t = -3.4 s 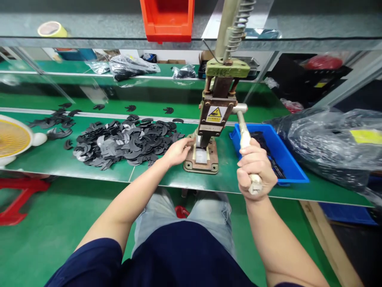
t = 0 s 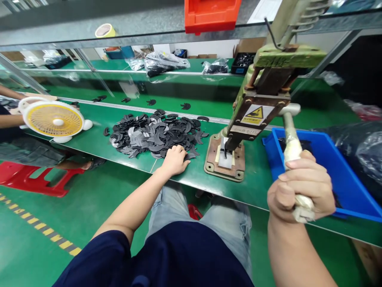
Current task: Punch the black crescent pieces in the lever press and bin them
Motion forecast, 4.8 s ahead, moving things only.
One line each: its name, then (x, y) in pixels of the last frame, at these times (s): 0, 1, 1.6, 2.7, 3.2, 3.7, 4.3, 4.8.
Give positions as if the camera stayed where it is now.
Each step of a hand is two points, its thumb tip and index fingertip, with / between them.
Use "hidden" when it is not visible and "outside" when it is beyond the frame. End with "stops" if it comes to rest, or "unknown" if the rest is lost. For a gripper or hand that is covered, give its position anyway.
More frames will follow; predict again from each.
tape-wrapped press lever: (294, 151) (294, 153) (300, 149) outside stops
thin black plastic clip: hidden hidden hidden (222, 179) (231, 181) (232, 187) (236, 188) (201, 116)
black crescent piece: (224, 150) (224, 150) (224, 150) (215, 172) (229, 180) (232, 184) (230, 185) (201, 117)
black crescent piece: (190, 155) (219, 145) (218, 149) (214, 178) (218, 177) (220, 178) (226, 186) (201, 116)
left hand: (190, 162)/(188, 155) (221, 148)/(217, 148) (225, 150)/(215, 149) (215, 172)/(206, 175) (219, 168)/(217, 170) (226, 180)/(211, 184) (235, 184)/(231, 183) (198, 120)/(198, 123)
right hand: (281, 184)/(284, 189) (281, 185)/(284, 190) (296, 180)/(298, 185) (218, 182)/(217, 177) (230, 181)/(229, 177) (222, 184)/(222, 180) (238, 191)/(232, 184) (252, 204)/(246, 195)

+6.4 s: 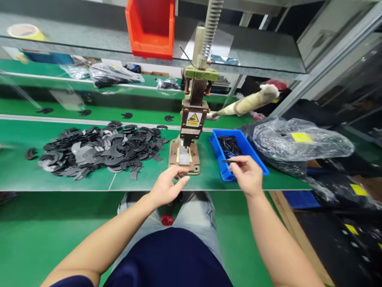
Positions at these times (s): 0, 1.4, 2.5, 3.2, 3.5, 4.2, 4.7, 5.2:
tape-wrapped press lever: (248, 104) (248, 104) (221, 143) stops
thin black plastic clip: (229, 161) (182, 149) hidden hidden hidden hidden hidden hidden
black crescent piece: hidden hidden hidden hidden (167, 127) (179, 148) (182, 148) (183, 149)
left hand: (188, 178)/(189, 173) (179, 150)/(178, 151) (162, 131)/(160, 127) (165, 124)/(164, 123) (166, 129)/(167, 126) (181, 147)/(176, 150) (185, 149)/(182, 149) (171, 140)/(172, 141)
right hand: (232, 164)/(231, 159) (258, 124)/(259, 109) (217, 164)/(218, 169) stops

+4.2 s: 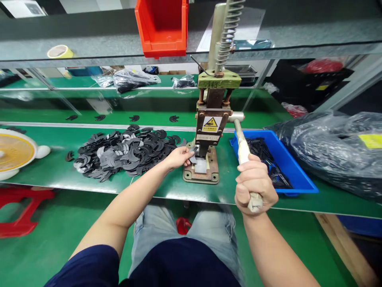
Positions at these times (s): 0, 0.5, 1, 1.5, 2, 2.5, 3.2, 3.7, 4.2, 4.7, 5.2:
tape-wrapped press lever: (245, 155) (245, 156) (245, 154) (245, 154) (245, 153) (245, 153) (244, 150) (245, 150) (245, 150) (251, 146) (284, 103)
black crescent piece: (193, 154) (197, 154) (198, 155) (198, 155) (198, 155) (198, 155) (198, 155) (198, 155) (198, 155) (198, 155) (188, 166)
black crescent piece: hidden hidden hidden hidden (185, 139) (189, 161) (195, 156) (192, 151) (194, 152) (194, 154) (184, 165)
left hand: (195, 153)/(190, 157) (200, 155)/(197, 155) (185, 146)/(186, 146) (182, 149)/(185, 140) (184, 145)/(186, 141) (189, 161)/(187, 159) (199, 156)/(192, 156) (195, 154)/(191, 155) (197, 154)/(190, 155) (197, 154)/(193, 155) (185, 163)/(177, 167)
right hand: (238, 183)/(241, 189) (237, 183)/(241, 190) (238, 183)/(241, 189) (238, 183)/(242, 189) (238, 182)/(240, 188) (237, 182)/(240, 188) (236, 181)/(240, 186) (237, 181)/(241, 186) (237, 180)/(242, 187) (247, 174)/(250, 177) (213, 167)/(219, 157)

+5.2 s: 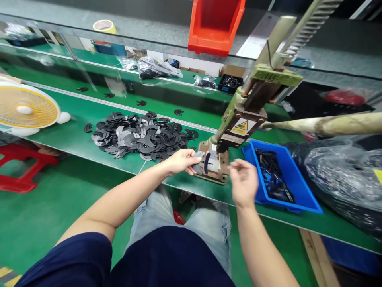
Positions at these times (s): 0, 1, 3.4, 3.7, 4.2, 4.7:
thin black plastic clip: (208, 163) (217, 183) (209, 122) stops
black crescent piece: (207, 163) (213, 182) (209, 122) stops
black crescent piece: (198, 161) (205, 177) (209, 122) stops
left hand: (205, 159)/(195, 161) (217, 181)/(204, 179) (192, 173)/(188, 175) (191, 175)/(188, 175) (191, 177)/(188, 177) (198, 189)/(196, 185)
right hand: (235, 168)/(241, 159) (210, 184)/(210, 181) (262, 156)/(268, 156) (258, 183)/(270, 182) (280, 173)/(282, 176) (236, 214)/(231, 200)

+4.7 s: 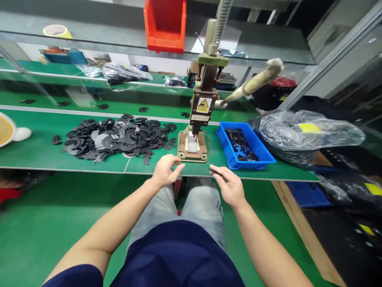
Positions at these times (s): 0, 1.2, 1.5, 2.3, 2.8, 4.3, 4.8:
tape-wrapped press lever: (252, 84) (252, 84) (252, 84) (229, 129) stops
thin black plastic clip: (217, 173) (200, 161) (191, 138) hidden hidden hidden hidden
left hand: (182, 166)/(181, 163) (197, 163)/(195, 160) (188, 140)/(188, 140) (181, 133)/(182, 131) (180, 128)/(177, 123) (188, 135)/(181, 135) (194, 138)/(187, 138)
right hand: (214, 174)/(210, 166) (208, 163)/(203, 155) (282, 91)/(270, 85) (223, 145)/(227, 148) (224, 147)/(227, 149) (224, 142)/(227, 148) (224, 143)/(227, 148)

